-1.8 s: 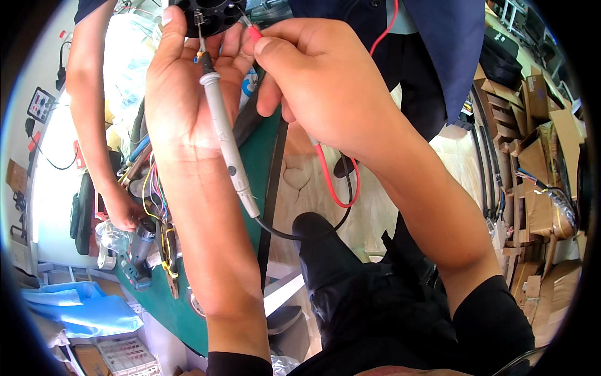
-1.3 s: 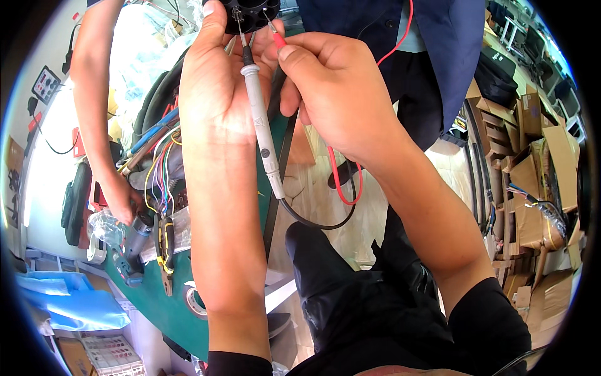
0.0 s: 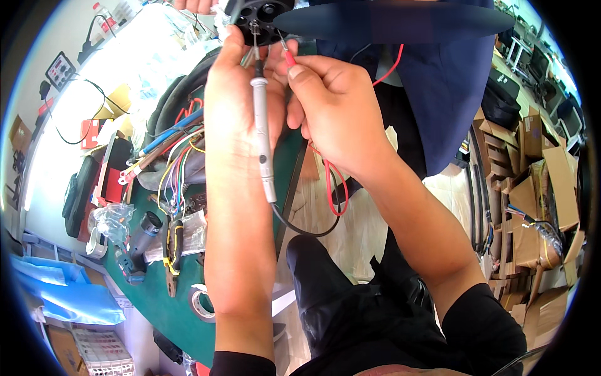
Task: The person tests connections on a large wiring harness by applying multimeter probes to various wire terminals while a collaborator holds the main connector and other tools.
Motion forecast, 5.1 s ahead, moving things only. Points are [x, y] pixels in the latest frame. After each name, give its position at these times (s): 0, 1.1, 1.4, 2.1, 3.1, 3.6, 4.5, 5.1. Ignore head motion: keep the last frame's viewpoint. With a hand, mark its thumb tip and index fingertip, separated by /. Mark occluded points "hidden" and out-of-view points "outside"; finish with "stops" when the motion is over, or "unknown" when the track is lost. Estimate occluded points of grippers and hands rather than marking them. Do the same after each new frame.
grey multimeter probe with black lead: [263, 132] [268, 125] [270, 123] [268, 130] [232, 129] [233, 130] [263, 128] [270, 126]
left hand: [228, 28]/[263, 33] [246, 33]/[268, 31] [269, 37]/[265, 32] [284, 42]/[277, 43] [269, 43]/[268, 46] [267, 44]/[265, 50] [284, 41]/[274, 43] [283, 42]/[275, 44]
right hand: [294, 67]/[275, 76] [297, 66]/[282, 90] [297, 64]/[278, 80] [300, 71]/[280, 75] [288, 72]/[277, 92] unknown

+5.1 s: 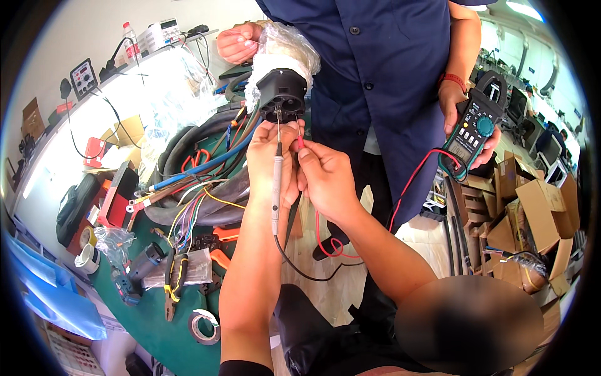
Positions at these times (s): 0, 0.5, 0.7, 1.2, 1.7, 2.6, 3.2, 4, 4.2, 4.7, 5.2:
grey multimeter probe with black lead: [277, 186] [277, 188] [264, 189] [261, 189] [258, 188] [258, 188] [257, 187] [269, 189] stops

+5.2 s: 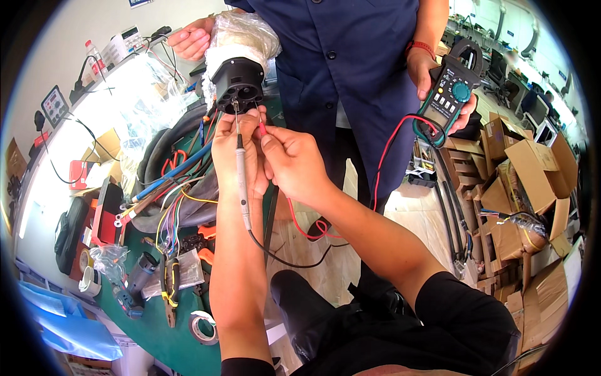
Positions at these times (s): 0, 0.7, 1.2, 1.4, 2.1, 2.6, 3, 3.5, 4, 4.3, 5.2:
red multimeter probe: [274, 163] [273, 162] [273, 162] [272, 162] [275, 162] [279, 162] [301, 155] [287, 146] [282, 145] [282, 146] [270, 142]
grey multimeter probe with black lead: [242, 180] [242, 180] [242, 180] [241, 180] [244, 180] [244, 180] [256, 172] [262, 172] [262, 173] [263, 173] [237, 180]
left hand: [255, 112]/[248, 109] [255, 112]/[247, 108] [255, 112]/[246, 108] [255, 112]/[246, 109] [255, 111]/[248, 109] [255, 110]/[250, 109] [253, 106]/[251, 108] [252, 107]/[248, 107] [249, 110]/[249, 108] [250, 111]/[250, 110] [230, 117]/[245, 107]
right hand: [265, 138]/[250, 143] [264, 136]/[251, 145] [264, 139]/[250, 143] [264, 139]/[250, 143] [265, 138]/[252, 143] [268, 136]/[255, 139] [281, 129]/[268, 134] [260, 119]/[260, 139] [258, 119]/[267, 146] [260, 121]/[270, 148] [256, 122]/[265, 140]

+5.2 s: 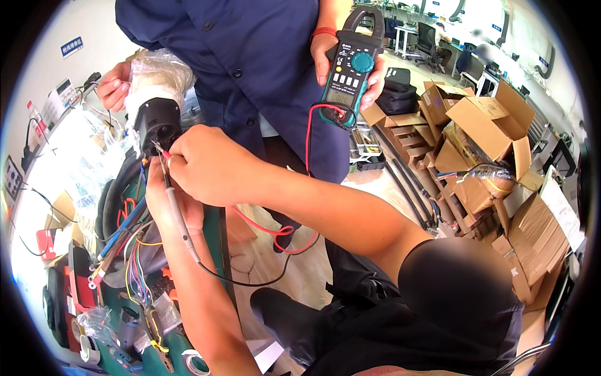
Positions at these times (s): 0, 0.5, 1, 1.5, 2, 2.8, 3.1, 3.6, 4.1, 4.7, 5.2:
left hand: [156, 159]/[168, 146] [159, 159]/[171, 148] [159, 159]/[172, 148] [161, 158]/[175, 148] [158, 156]/[176, 143] [152, 159]/[169, 145] [152, 159]/[169, 144] [152, 158]/[169, 143] [154, 153]/[172, 142] [152, 153]/[171, 141] [161, 146]/[175, 147]

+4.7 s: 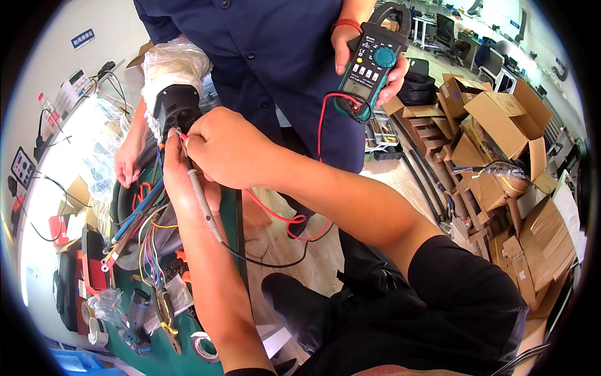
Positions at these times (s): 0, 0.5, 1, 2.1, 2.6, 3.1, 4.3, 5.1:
red multimeter probe: [210, 163] [216, 159] [226, 156] [231, 184] [247, 182] [256, 185] [275, 232] [209, 224]
grey multimeter probe with black lead: [202, 199] [203, 200] [199, 209] [203, 208] [204, 214] [205, 242] stops
left hand: [170, 135]/[190, 123] [180, 129]/[194, 130] [188, 127]/[201, 130] [177, 145]/[201, 131] [176, 145]/[201, 133] [188, 163]/[203, 158] [156, 251]/[160, 255] [160, 281]/[157, 254]
right hand: [196, 139]/[205, 158] [199, 134]/[210, 155] [205, 139]/[214, 161] [199, 168]/[215, 184] [224, 165]/[228, 178] [243, 163]/[235, 182] [274, 227]/[249, 228] [211, 227]/[189, 215]

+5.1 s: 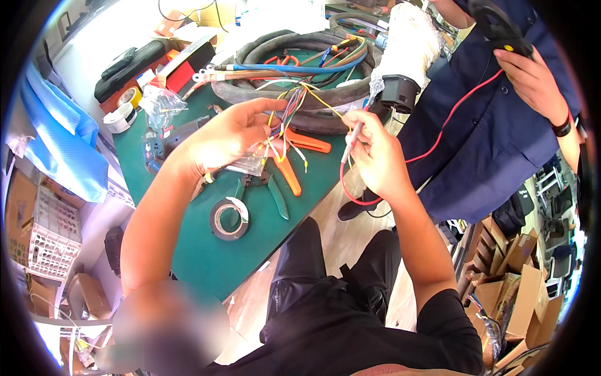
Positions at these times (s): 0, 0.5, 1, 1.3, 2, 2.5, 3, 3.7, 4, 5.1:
red multimeter probe: [354, 137] [344, 146] [413, 201] [426, 215] [423, 221] [387, 200] [334, 161] [293, 146] [296, 151] [316, 168]
grey multimeter probe with black lead: [382, 148] [382, 148] [382, 148] [381, 160] [383, 176] hidden hidden hidden hidden hidden
bundle of thin multicolored wires: [289, 111] [293, 113] [275, 109] stops
left hand: [274, 131]/[287, 110] [276, 136]/[286, 121] [347, 129]/[343, 124] [388, 117]/[381, 119] [389, 125]/[382, 123] [376, 172]/[370, 162] [253, 126]/[242, 115] [222, 109]/[234, 104] [217, 125]/[230, 107] [227, 123]/[226, 120]
right hand: [352, 141]/[348, 116] [328, 139]/[328, 124] [432, 206]/[409, 176] [436, 204]/[417, 198] [427, 207]/[414, 205] [374, 195]/[374, 174] [338, 175]/[332, 169] [296, 148]/[301, 147] [303, 156]/[302, 146] [315, 182]/[317, 172]

